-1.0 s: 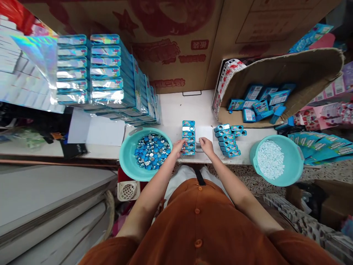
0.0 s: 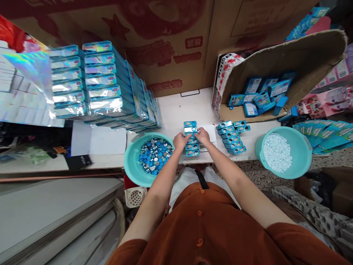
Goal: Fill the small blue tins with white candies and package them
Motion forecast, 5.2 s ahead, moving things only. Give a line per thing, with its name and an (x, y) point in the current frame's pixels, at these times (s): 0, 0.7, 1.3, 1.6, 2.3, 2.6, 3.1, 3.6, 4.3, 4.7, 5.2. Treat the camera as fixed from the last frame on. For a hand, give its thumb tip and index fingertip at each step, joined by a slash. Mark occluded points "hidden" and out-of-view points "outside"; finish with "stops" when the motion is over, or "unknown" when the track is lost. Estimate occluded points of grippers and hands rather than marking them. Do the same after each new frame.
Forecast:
left hand: (191, 135)/(186, 138) (192, 135)/(186, 137) (193, 141)/(193, 142) (196, 141)/(193, 140) (196, 142)/(195, 140) (194, 142)/(194, 143) (189, 143)/(190, 140) (189, 142)/(190, 141) (196, 154)/(195, 153) (192, 155)/(193, 154) (189, 151)/(190, 153)
right hand: (195, 134)/(197, 131) (194, 134)/(196, 134) (204, 139)/(202, 142) (201, 142)/(199, 144) (203, 144)/(200, 144) (197, 140)/(197, 140) (194, 141)/(197, 139) (194, 141)/(197, 139) (196, 149)/(195, 155) (198, 147)/(197, 147) (197, 146)/(199, 143)

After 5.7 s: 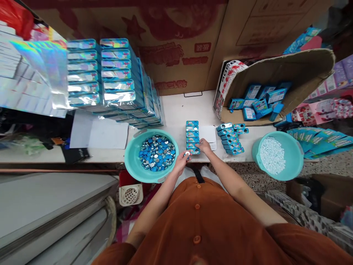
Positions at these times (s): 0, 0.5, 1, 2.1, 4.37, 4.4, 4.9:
small round blue cap: (187, 154) (193, 159) (185, 158) hidden hidden hidden hidden
left hand: (190, 152)/(191, 152) (196, 158)/(197, 158) (190, 154)/(191, 155) (167, 150)/(169, 150) (183, 162)/(177, 155) (176, 163)/(171, 156) (71, 148)/(61, 152)
right hand: (195, 144)/(199, 143) (195, 154)/(195, 156) (199, 151)/(200, 151) (196, 152)/(199, 149) unknown

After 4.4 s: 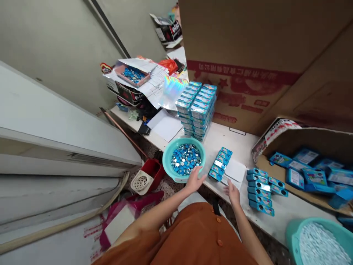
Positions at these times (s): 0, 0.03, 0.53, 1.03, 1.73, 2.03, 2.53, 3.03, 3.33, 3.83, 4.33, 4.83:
white-backed label sheet: (165, 125) (165, 125) (165, 125) (165, 125) (159, 129) (175, 149) (186, 157) (161, 153) (153, 161) (149, 153) (154, 162) (145, 166)
left hand: (205, 174)/(202, 166) (199, 170)/(198, 163) (148, 125)/(143, 124) (153, 120)/(150, 121) (136, 145)/(141, 149) (144, 177)/(144, 179) (148, 179)/(154, 181) (163, 157)/(174, 129) (157, 167)/(175, 149) (160, 156)/(169, 134) (159, 159)/(163, 158) (156, 156)/(151, 159)

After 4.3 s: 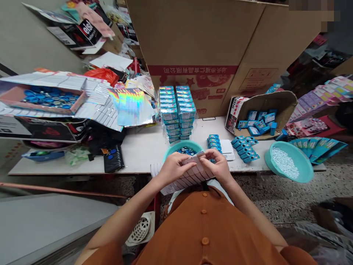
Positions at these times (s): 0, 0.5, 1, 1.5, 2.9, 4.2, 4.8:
white-backed label sheet: (182, 175) (180, 184) (183, 183) (184, 185) (178, 190) (146, 150) (146, 150)
left hand: (195, 164)/(194, 162) (194, 162)/(187, 170) (193, 161)/(190, 169) (192, 158)/(187, 169) (184, 154)/(182, 165) (193, 149)/(193, 149) (226, 157)/(223, 157)
right hand: (202, 159)/(202, 153) (200, 159)/(195, 155) (200, 159)/(195, 153) (201, 161)/(196, 157) (193, 155)/(189, 155) (229, 156)/(229, 158) (234, 154)/(232, 156)

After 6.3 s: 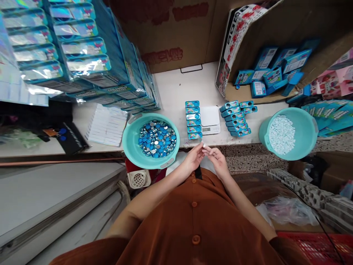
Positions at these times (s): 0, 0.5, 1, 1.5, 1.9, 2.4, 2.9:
small holographic sticker: (206, 147) (196, 141) (199, 143) (202, 142) (202, 139) (201, 137) (199, 136)
left hand: (203, 142)/(204, 145) (200, 142)/(198, 143) (199, 148)/(199, 148) (200, 142)/(198, 139) (199, 137)/(197, 138) (197, 135)/(196, 136) (196, 135)/(195, 136)
right hand: (207, 155)/(210, 156) (209, 151)/(209, 150) (205, 139)/(202, 141) (209, 139)/(209, 138) (209, 136)/(208, 136) (206, 135)/(206, 135) (203, 134)/(203, 135)

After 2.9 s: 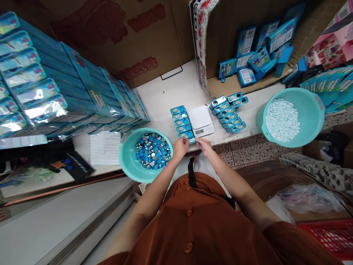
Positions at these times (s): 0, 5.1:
left hand: (188, 141)/(188, 141) outside
right hand: (195, 139)/(196, 139) (23, 174)/(47, 165)

